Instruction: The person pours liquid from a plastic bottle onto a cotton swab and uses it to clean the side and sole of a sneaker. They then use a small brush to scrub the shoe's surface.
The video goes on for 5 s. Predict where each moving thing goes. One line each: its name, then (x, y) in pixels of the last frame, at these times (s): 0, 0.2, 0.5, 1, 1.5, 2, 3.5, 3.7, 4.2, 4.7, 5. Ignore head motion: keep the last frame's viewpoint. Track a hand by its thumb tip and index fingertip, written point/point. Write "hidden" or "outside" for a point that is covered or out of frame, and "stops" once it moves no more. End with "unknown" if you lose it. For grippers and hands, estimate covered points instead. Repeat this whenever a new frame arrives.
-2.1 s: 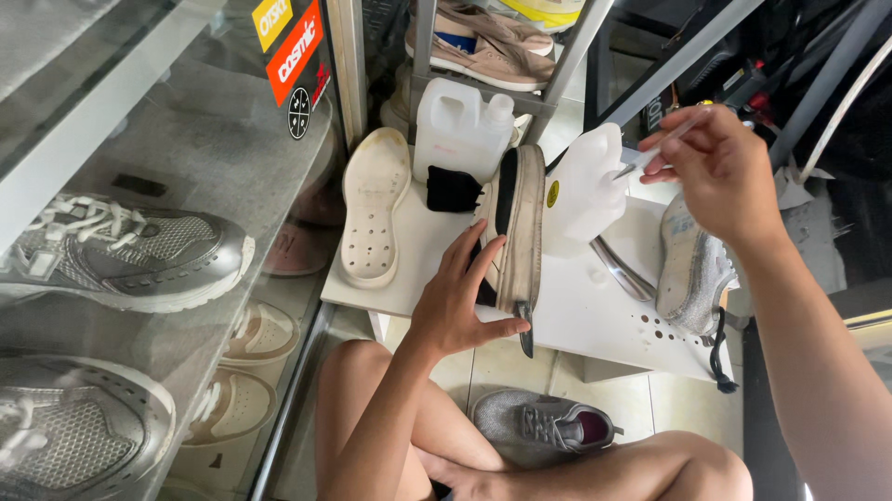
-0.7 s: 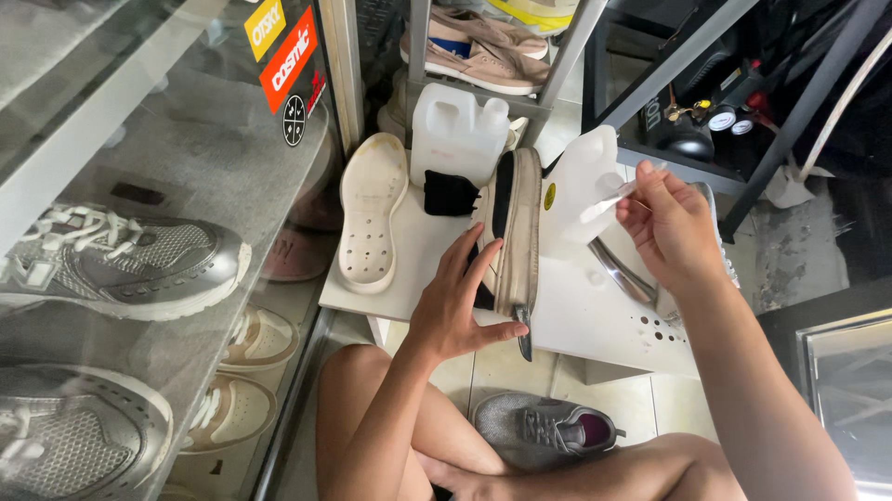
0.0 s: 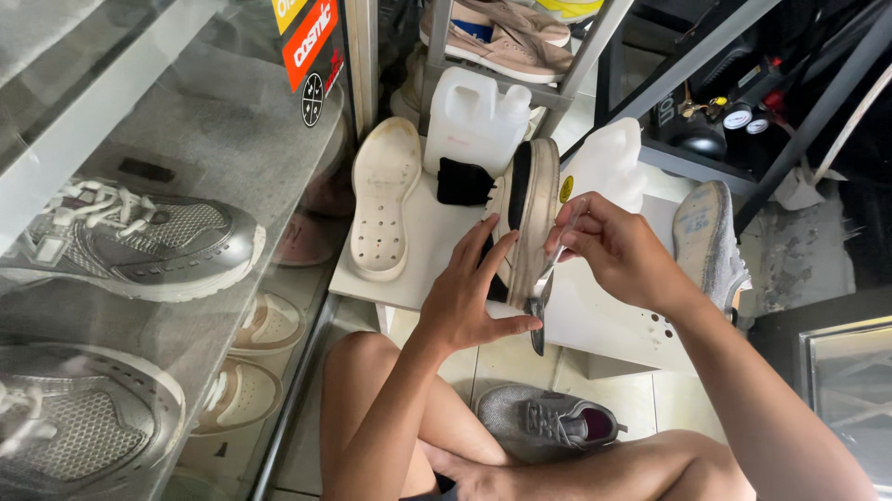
small clear-handled brush: (557, 253) (556, 258) (560, 274) (558, 274) (565, 226) (566, 219) (555, 257) (566, 241) (561, 229) (561, 269) (566, 286)
right hand: (565, 244)/(557, 234) (565, 260)/(558, 251) (564, 285)/(563, 274) (566, 274)/(562, 269) (575, 222)/(571, 221) (572, 222)/(569, 218) (551, 260)/(562, 258) (566, 240)/(583, 236) (560, 213)/(576, 216) (551, 271)/(573, 272) (555, 291)/(566, 286)

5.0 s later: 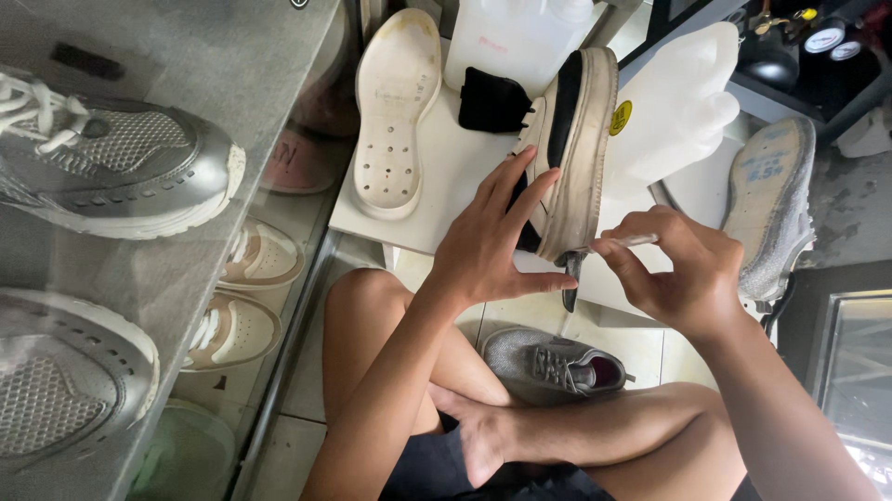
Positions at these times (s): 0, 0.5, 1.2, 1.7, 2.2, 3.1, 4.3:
small clear-handled brush: (617, 244) (621, 225) (614, 228) (604, 225) (625, 209) (609, 215) (618, 202)
right hand: (602, 249)/(618, 243) (615, 223)/(629, 223) (609, 224)/(624, 220) (598, 221)/(614, 218) (623, 200)/(640, 204) (600, 208)/(612, 211) (611, 193)/(628, 197)

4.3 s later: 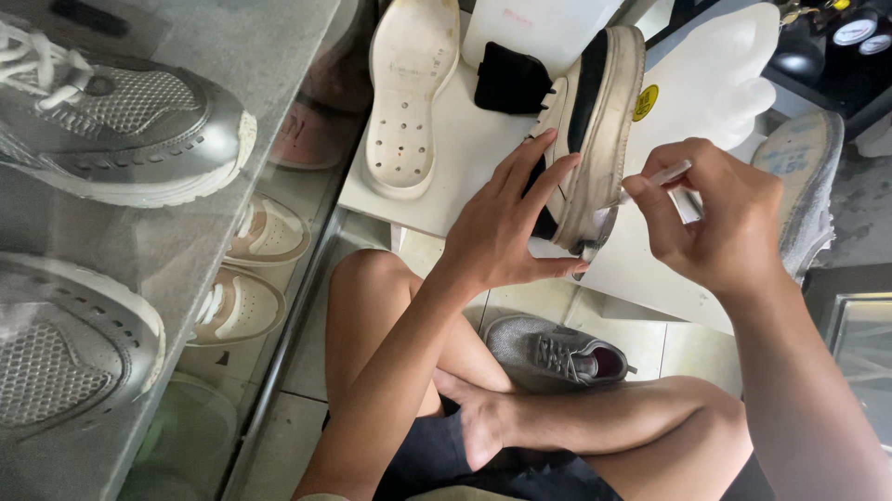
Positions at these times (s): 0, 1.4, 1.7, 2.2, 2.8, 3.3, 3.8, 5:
small clear-handled brush: (644, 188) (667, 158) (664, 195) (669, 181) (651, 220) (673, 145) (655, 183) (648, 198)
right hand: (638, 178)/(655, 183) (663, 155)/(677, 156) (666, 188)/(681, 189) (661, 178)/(688, 173) (645, 228)/(659, 225) (674, 138)/(686, 141) (649, 185)/(658, 186) (653, 202)/(652, 196)

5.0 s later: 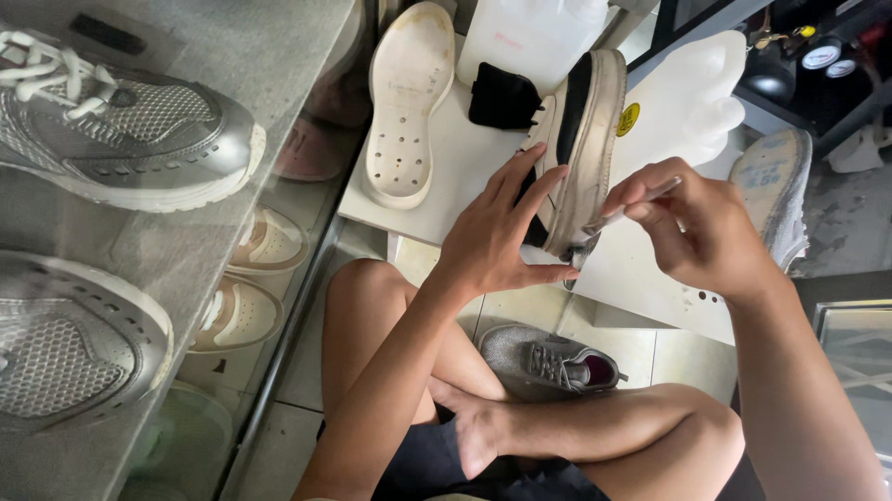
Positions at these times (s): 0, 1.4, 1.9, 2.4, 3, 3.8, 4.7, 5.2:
small clear-handled brush: (630, 207) (654, 136) (870, 82) (773, 82) (764, 100) (818, 85) (665, 167) (620, 177)
right hand: (635, 211)/(634, 206) (652, 136)/(657, 134) outside/(866, 78) (775, 82)/(776, 78) (773, 99)/(763, 101) (853, 81)/(846, 84) (681, 168)/(686, 152) (628, 177)/(612, 160)

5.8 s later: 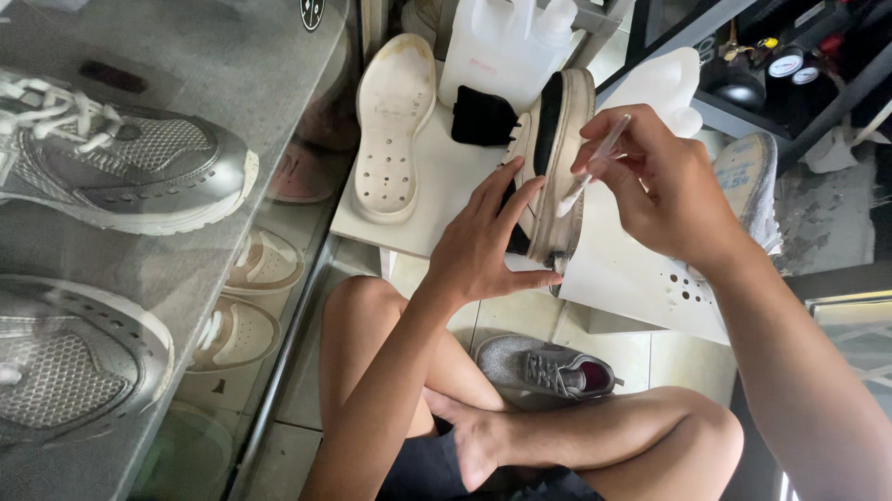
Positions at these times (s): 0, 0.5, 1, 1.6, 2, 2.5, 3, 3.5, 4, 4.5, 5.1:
small clear-handled brush: (592, 166) (569, 179) (570, 155) (596, 159) (573, 200) (579, 153) (567, 199) (612, 163) (818, 72) (728, 91) (707, 119)
right hand: (599, 167)/(596, 147) (569, 176)/(554, 149) (568, 159)/(557, 143) (601, 164)/(597, 157) (566, 212)/(564, 202) (569, 169)/(578, 143) (560, 210)/(564, 200) (609, 174)/(610, 162) (833, 74)/(873, 59) (725, 94)/(727, 91) (699, 127)/(695, 121)

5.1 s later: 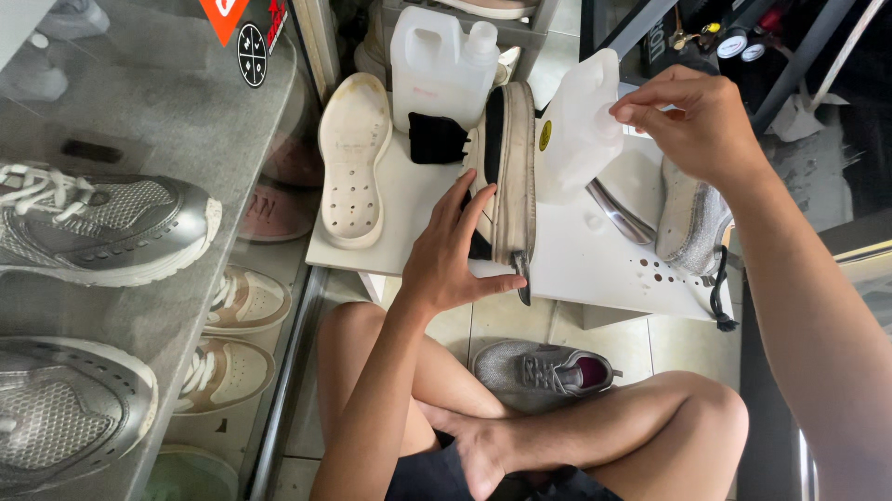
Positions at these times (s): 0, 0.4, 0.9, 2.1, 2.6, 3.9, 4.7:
small clear-handled brush: (627, 111) (659, 86) (701, 69) (621, 157) (575, 232) (580, 234) (550, 224)
left hand: (527, 290)/(493, 196) (525, 293)/(492, 196) (526, 293)/(493, 195) (534, 294)/(512, 275) (537, 304)/(544, 297) (536, 313)/(540, 311) (535, 314)/(538, 309)
right hand: (622, 119)/(617, 115) (689, 63)/(677, 77) (718, 56)/(720, 54) (649, 141)/(640, 167) (596, 213)/(587, 221) (582, 232)/(591, 232) (547, 221)/(558, 225)

